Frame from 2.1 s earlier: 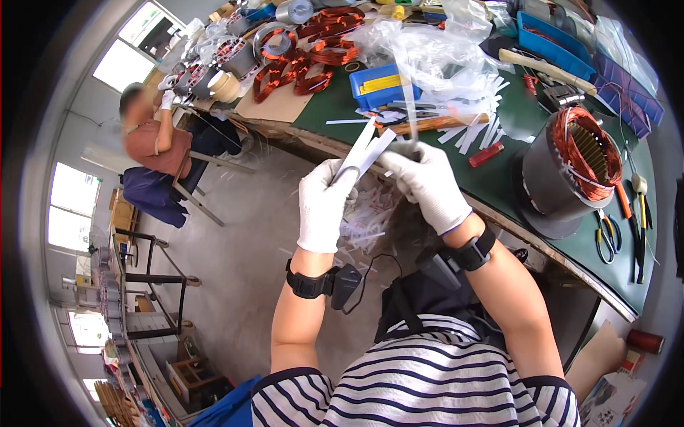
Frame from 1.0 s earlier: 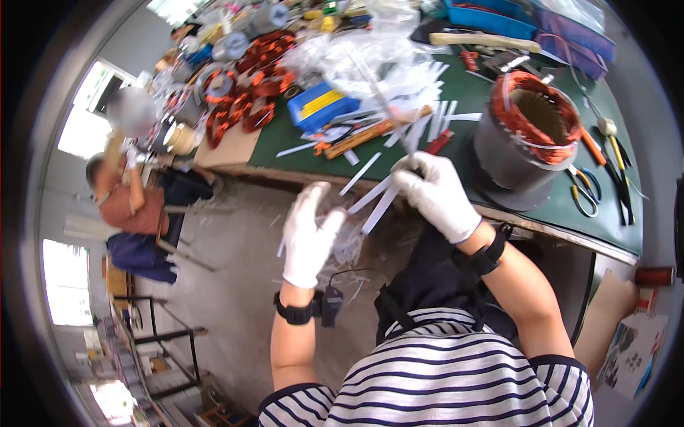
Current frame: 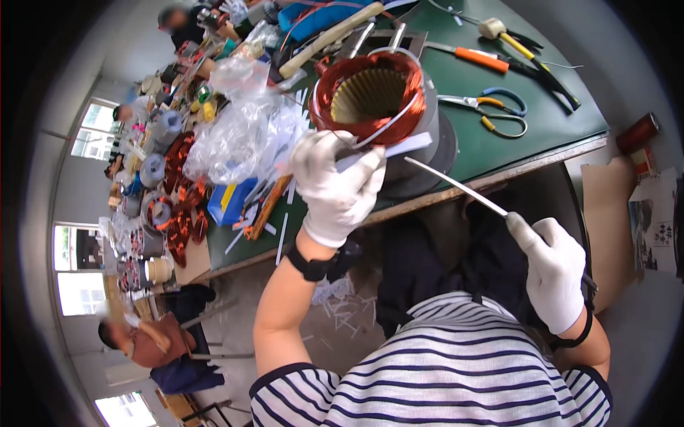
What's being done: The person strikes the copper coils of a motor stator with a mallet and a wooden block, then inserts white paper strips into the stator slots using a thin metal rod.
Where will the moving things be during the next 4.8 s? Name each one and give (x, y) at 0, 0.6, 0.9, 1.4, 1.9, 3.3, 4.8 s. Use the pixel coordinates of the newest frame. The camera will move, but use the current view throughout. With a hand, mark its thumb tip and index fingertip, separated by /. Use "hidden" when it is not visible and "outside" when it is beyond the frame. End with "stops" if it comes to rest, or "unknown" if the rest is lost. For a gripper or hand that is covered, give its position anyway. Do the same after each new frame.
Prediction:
thin metal rod tool: (496, 208) (494, 186) (497, 176) (517, 189) (510, 176) (492, 147) (501, 167)
white paper strip: (401, 146) (432, 129) (437, 126) (419, 139) (427, 137) (443, 118) (431, 117)
left hand: (376, 160)/(378, 150) (412, 154)/(411, 143) (413, 148)/(414, 137) (395, 155)/(399, 145) (399, 154)/(405, 143) (427, 143)/(422, 129) (417, 141)/(413, 131)
right hand: (533, 245)/(512, 215) (521, 223)/(500, 179) (508, 205)/(491, 168) (530, 218)/(518, 185) (510, 192)/(496, 160) (507, 168)/(487, 132) (508, 190)/(488, 153)

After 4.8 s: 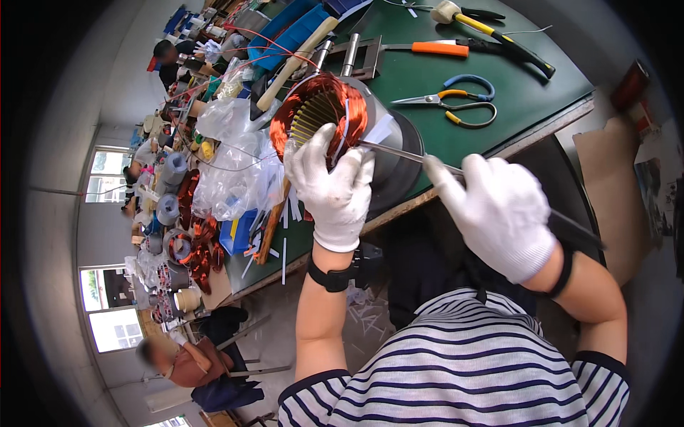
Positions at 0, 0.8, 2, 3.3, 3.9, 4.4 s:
thin metal rod tool: (451, 170) (438, 170) (469, 188) (462, 201) (476, 175) (467, 197)
white paper strip: (376, 133) (380, 136) (365, 156) (368, 153) (386, 134) (372, 157)
left hand: (369, 160)/(360, 153) (373, 162)/(364, 159) (351, 178)/(343, 171) (356, 177)/(346, 165) (373, 162)/(365, 154) (363, 177)/(349, 174)
right hand: (464, 191)/(433, 159) (439, 183)/(414, 154) (478, 204)/(449, 168) (487, 230)/(462, 198) (491, 206)/(464, 168) (478, 218)/(456, 186)

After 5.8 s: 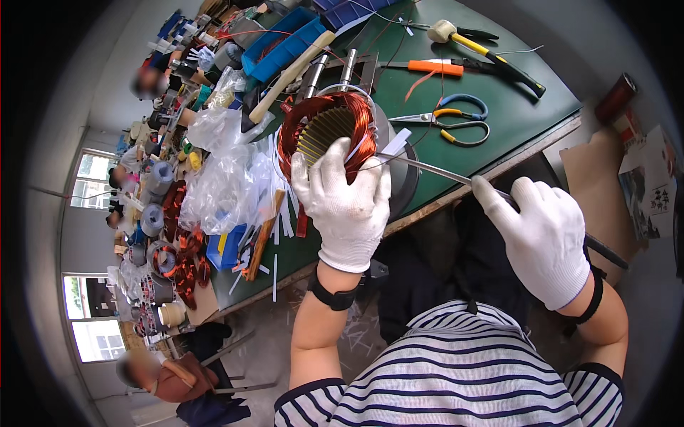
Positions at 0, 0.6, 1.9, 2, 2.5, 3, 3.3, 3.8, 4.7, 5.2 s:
thin metal rod tool: (483, 186) (425, 166) (363, 120) stops
motor stator with copper coils: (336, 141) (341, 142) (342, 153) (342, 153) (355, 144) (354, 145) (323, 170) (327, 155) (339, 150) (339, 150)
clear plastic bag of paper pieces: (224, 188) (224, 188) (224, 188) (224, 188) (224, 188) (224, 188) (238, 185) (262, 181) (235, 203) (225, 199)
left hand: (379, 172)/(372, 164) (390, 176)/(380, 168) (230, 194)/(215, 184) (246, 193)/(222, 178) (462, 334)/(453, 322) (400, 304)/(400, 289) (253, 202)/(246, 201) (253, 190)/(256, 187) (209, 231)/(203, 223) (219, 239)/(212, 222)
right hand: (508, 214)/(486, 180) (489, 183)/(463, 160) (357, 47)/(358, 43) (365, 64)/(362, 53) (367, 95)/(371, 63) (372, 86)/(363, 49) (428, 188)/(397, 165) (361, 186)/(332, 163) (407, 289)/(349, 296) (394, 315)/(329, 301)

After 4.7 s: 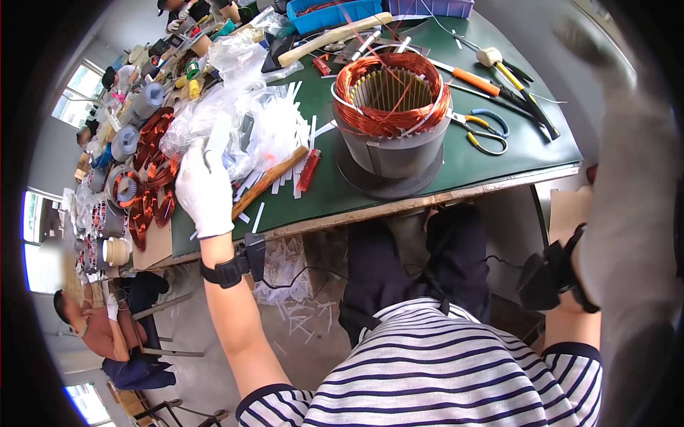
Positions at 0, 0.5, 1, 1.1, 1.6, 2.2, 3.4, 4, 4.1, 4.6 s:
motor stator with copper coils: (392, 115) (392, 115) (392, 115) (392, 115) (392, 115) (392, 115) (400, 100) (378, 102) (378, 101) (375, 96)
stack of white paper pieces: (219, 137) (241, 125) (404, 202) (406, 196) (414, 177) (346, 87) (377, 69) (378, 50) (379, 49) (384, 45)
white paper piece: hidden hidden (432, 182) (435, 179) (449, 173) (510, 77) (446, 123) hidden hidden hidden
left hand: (208, 150)/(202, 140) (230, 154)/(226, 133) (397, 208)/(396, 195) (406, 205)/(402, 195) (407, 187)/(403, 185) (345, 98)/(352, 88) (353, 82)/(355, 72) (364, 52)/(366, 46) (362, 54)/(365, 49) (367, 49)/(365, 41)
right hand: (514, 226)/(549, 189) (521, 240)/(571, 174) (420, 199)/(411, 195) (429, 193)/(413, 189) (445, 177)/(426, 178) (519, 80)/(505, 80) (448, 103)/(446, 115) (447, 86)/(444, 91) (448, 86)/(445, 90) (420, 42)/(421, 48)

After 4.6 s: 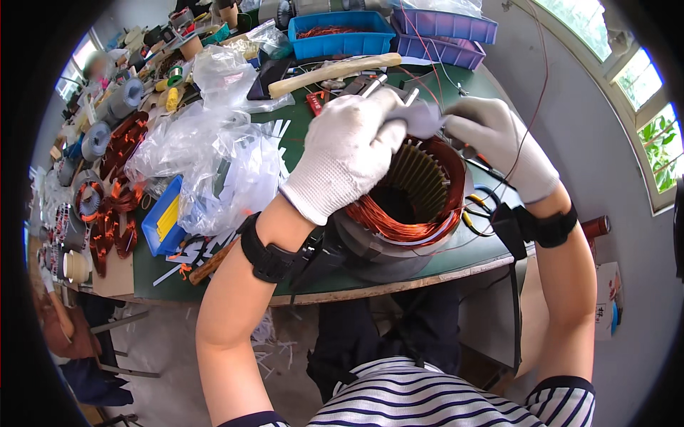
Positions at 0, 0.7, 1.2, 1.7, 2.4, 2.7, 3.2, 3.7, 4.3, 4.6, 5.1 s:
stack of white paper pieces: (415, 118) (369, 80) (421, 94) (422, 89) (406, 90) (425, 107) (444, 133) (407, 117) (396, 11) outside (416, 113)
left hand: (394, 121)/(392, 106) (355, 94)/(358, 81) (404, 103)/(399, 100) (405, 100)/(400, 98) (389, 99)/(381, 92) (411, 118)/(392, 95) (431, 129)/(419, 109) (392, 127)/(383, 140) unknown
right hand: (452, 120)/(447, 122) (498, 55)/(477, 36) (482, 142)/(472, 140) (483, 142)/(474, 139) (472, 140)/(461, 135) (468, 134)/(455, 132) (468, 138)/(454, 135) (465, 136)/(450, 125) (435, 127)/(434, 120) (482, 100)/(473, 117) (467, 166)/(462, 166)

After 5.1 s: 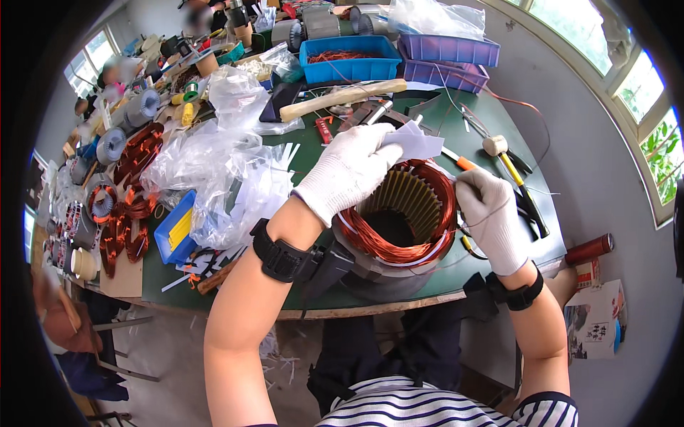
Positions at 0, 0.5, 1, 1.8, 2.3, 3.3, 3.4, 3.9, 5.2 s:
motor stator with copper coils: (398, 222) (395, 222) (395, 224) (393, 222) (395, 227) (398, 225) (400, 223) (399, 228) (412, 224)
stack of white paper pieces: (414, 142) (395, 133) (404, 136) (409, 138) (407, 139) (429, 152) (437, 165) (435, 160) (405, 251)
left hand: (396, 152)/(395, 146) (387, 143)/(395, 138) (389, 144)/(385, 144) (392, 151)/(385, 135) (390, 150)/(381, 138) (402, 153)/(401, 139) (417, 167)/(421, 151) (411, 162)/(414, 151) (391, 265)/(395, 254)
right hand: (462, 192)/(458, 192) (428, 162)/(423, 157) (465, 197)/(461, 201) (459, 180)/(456, 185) (438, 160)/(438, 173) (455, 188)/(451, 186) (452, 198)/(450, 192) (450, 185)/(442, 181) (461, 268)/(454, 254)

